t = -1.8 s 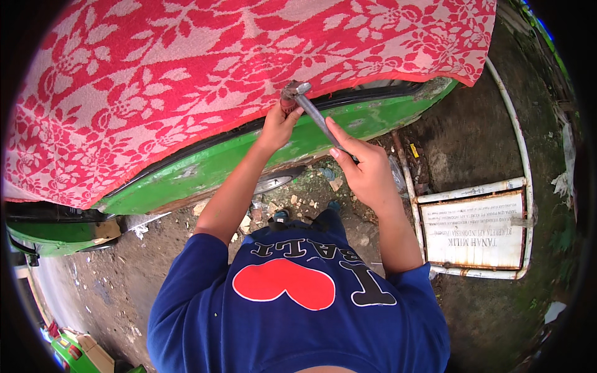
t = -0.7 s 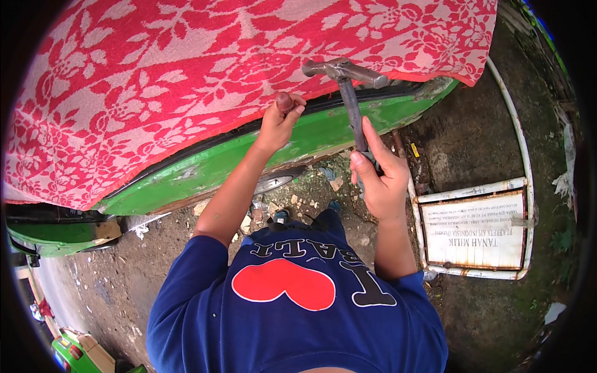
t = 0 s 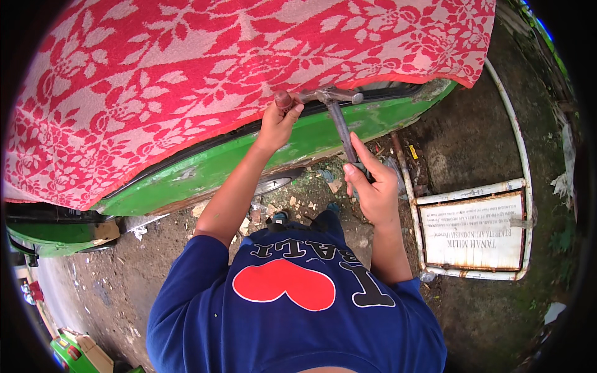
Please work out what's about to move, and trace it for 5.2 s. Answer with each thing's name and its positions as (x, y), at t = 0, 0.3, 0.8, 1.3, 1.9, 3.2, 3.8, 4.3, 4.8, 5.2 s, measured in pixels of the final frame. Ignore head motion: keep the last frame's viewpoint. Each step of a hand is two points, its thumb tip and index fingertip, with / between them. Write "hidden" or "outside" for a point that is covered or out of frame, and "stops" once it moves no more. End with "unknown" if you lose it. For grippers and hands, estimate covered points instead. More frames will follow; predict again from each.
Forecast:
metal hammer with gray grip: (343, 133) (347, 132) (328, 129) (356, 129) (354, 129) (358, 136) (350, 139) (356, 143) (374, 168) (376, 184)
red-handled screwdriver: (283, 102) (288, 103) (288, 96) (279, 100) (283, 102) (284, 107) (277, 105) (267, 108) (309, 169) (316, 180)
left hand: (301, 106)/(300, 103) (305, 108)/(304, 104) (303, 104)/(302, 99) (297, 104)/(297, 100) (301, 106)/(301, 103) (302, 111)/(302, 107) (294, 109)/(295, 104) (285, 110)/(286, 106) (325, 173)/(312, 168) (331, 183)/(314, 177)
right hand: (346, 168)/(350, 135) (348, 166)/(354, 133) (339, 163)/(339, 131) (355, 162)/(360, 131) (353, 163)/(359, 130) (357, 172)/(363, 138) (352, 177)/(357, 143) (357, 175)/(361, 145) (370, 190)/(377, 165) (373, 204)/(379, 182)

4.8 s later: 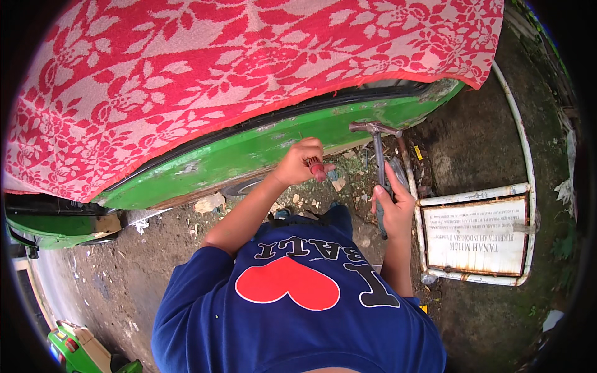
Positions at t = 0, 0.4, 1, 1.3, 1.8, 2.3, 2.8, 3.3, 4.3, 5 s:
metal hammer with gray grip: (381, 166) (382, 183) (382, 184) (379, 185) (368, 203) (371, 197) (368, 186) stops
red-handled screwdriver: (314, 165) (321, 177) (316, 175) (315, 173) (316, 172) (312, 167) (296, 142) (288, 138) (286, 137) (276, 182)
left hand: (331, 170)/(318, 164) (336, 180)/(319, 174) (333, 174)/(316, 170) (332, 170)/(315, 168) (328, 164)/(316, 165) (327, 159)/(312, 161) (307, 140)/(304, 143) (301, 134)/(302, 133) (296, 135)/(296, 140) (289, 178)/(277, 183)
right hand: (376, 188)/(383, 163) (378, 203)/(385, 180) (377, 205)/(384, 182) (374, 206)/(381, 183) (368, 224)/(371, 204) (371, 218)/(375, 196) (366, 207)/(370, 185) (364, 201)/(369, 180) (364, 207)/(370, 186) (355, 211)/(364, 188)

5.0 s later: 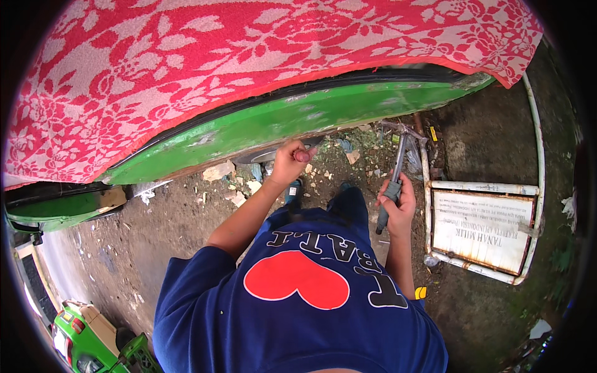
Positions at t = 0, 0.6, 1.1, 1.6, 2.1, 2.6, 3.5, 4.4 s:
metal hammer with gray grip: (398, 166) (387, 179) (382, 205) (327, 214) (248, 217) (238, 200) (208, 197) (212, 212)
red-handled screwdriver: (299, 155) (290, 169) (257, 210) (205, 220) (169, 219) (155, 221) (121, 204) (126, 193)
left hand: (313, 151)/(301, 156) (303, 169)/(297, 166) (271, 206)/(266, 197) (214, 217)/(212, 210) (177, 219)/(178, 217) (161, 214)/(162, 211) (129, 196)/(127, 190) (133, 185)/(130, 181)
right hand: (383, 193)/(393, 170) (380, 203)/(381, 193) (368, 221)/(369, 215) (316, 224)/(316, 221) (243, 228)/(246, 229) (233, 213)/(236, 214) (203, 210)/(207, 212) (205, 222)/(208, 223)

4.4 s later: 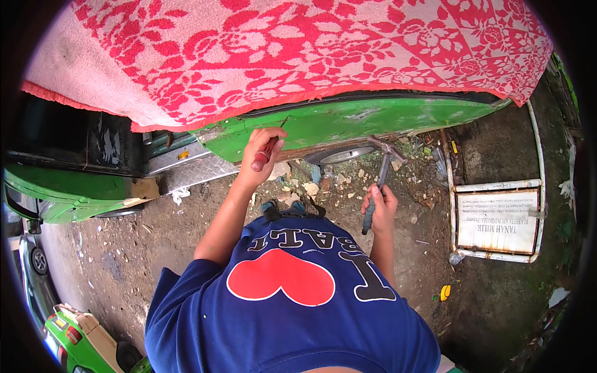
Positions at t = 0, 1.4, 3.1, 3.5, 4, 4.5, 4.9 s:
metal hammer with gray grip: (382, 177) (382, 174) (396, 176) (395, 173) (394, 172) (406, 168) (398, 169)
red-handled screwdriver: (266, 151) (319, 143) (349, 131) (348, 127) (347, 126) stops
left hand: (281, 142)/(282, 135) (312, 142)/(320, 135) (348, 134)/(343, 131) (348, 130)/(344, 127) (346, 128)/(342, 125) stops
right hand: (373, 187)/(370, 191) (374, 186)/(370, 189) (388, 188)/(382, 191) (387, 186)/(381, 189) (386, 185)/(380, 188) (399, 179)/(383, 176) (393, 182)/(376, 183)

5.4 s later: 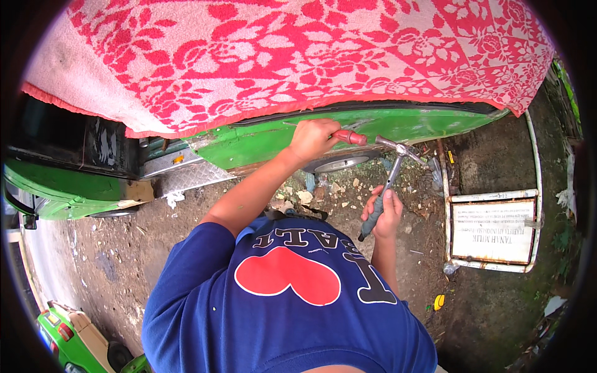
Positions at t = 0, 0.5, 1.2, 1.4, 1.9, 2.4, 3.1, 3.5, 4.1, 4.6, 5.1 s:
metal hammer with gray grip: (392, 177) (392, 177) (391, 178) (391, 177) (392, 177) (394, 177) (385, 175) (402, 173) (395, 176) (357, 166) (360, 172)
red-handled screwdriver: (340, 134) (340, 134) (341, 135) (339, 132) (341, 133) (340, 133) (337, 123) (338, 135) (297, 146) (274, 133) (276, 141)
left hand: (339, 136)/(334, 134) (339, 137)/(334, 135) (340, 136)/(335, 134) (338, 134)/(333, 132) (338, 135)/(334, 133) (337, 134)/(334, 132) (335, 126)/(331, 124) (335, 135)/(333, 134) (303, 146)/(304, 139) (277, 132)/(276, 123) (276, 141)/(275, 134)

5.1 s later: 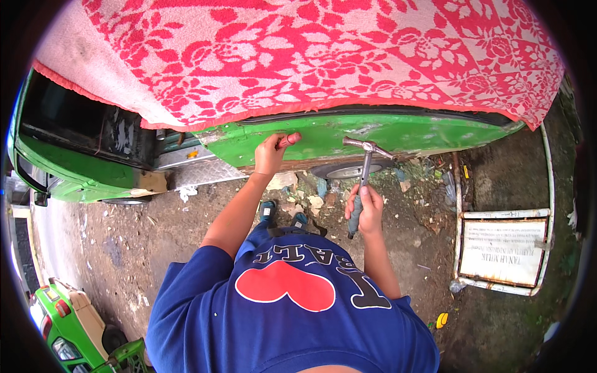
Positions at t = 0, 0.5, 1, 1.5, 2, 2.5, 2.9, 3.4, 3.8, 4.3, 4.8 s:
metal hammer with gray grip: (364, 177) (350, 175) (323, 173) (298, 201) (318, 213) (322, 203) (329, 204) (326, 200) (305, 225) (287, 211) (301, 206)
red-handled screwdriver: (285, 142) (261, 163) (232, 176) (219, 188) (235, 173) (237, 177) (237, 173) (240, 176) (246, 167) (237, 175) (244, 168)
left hand: (284, 142)/(284, 135) (271, 163)/(262, 166) (245, 178)/(234, 180) (225, 188)/(230, 182) (251, 180)/(232, 172) (249, 169)/(235, 173) (248, 165)/(235, 170) (249, 168)/(235, 170) (255, 162)/(242, 163) (247, 170)/(236, 168) (252, 170)/(243, 162)
right hand: (365, 187)/(353, 192) (350, 187)/(340, 193) (310, 197)/(314, 177) (282, 221)/(288, 202) (301, 233)/(303, 223) (312, 215)/(311, 213) (317, 217)/(316, 215) (315, 215)/(313, 213) (290, 238)/(291, 229) (282, 227)/(282, 224) (293, 222)/(291, 218)

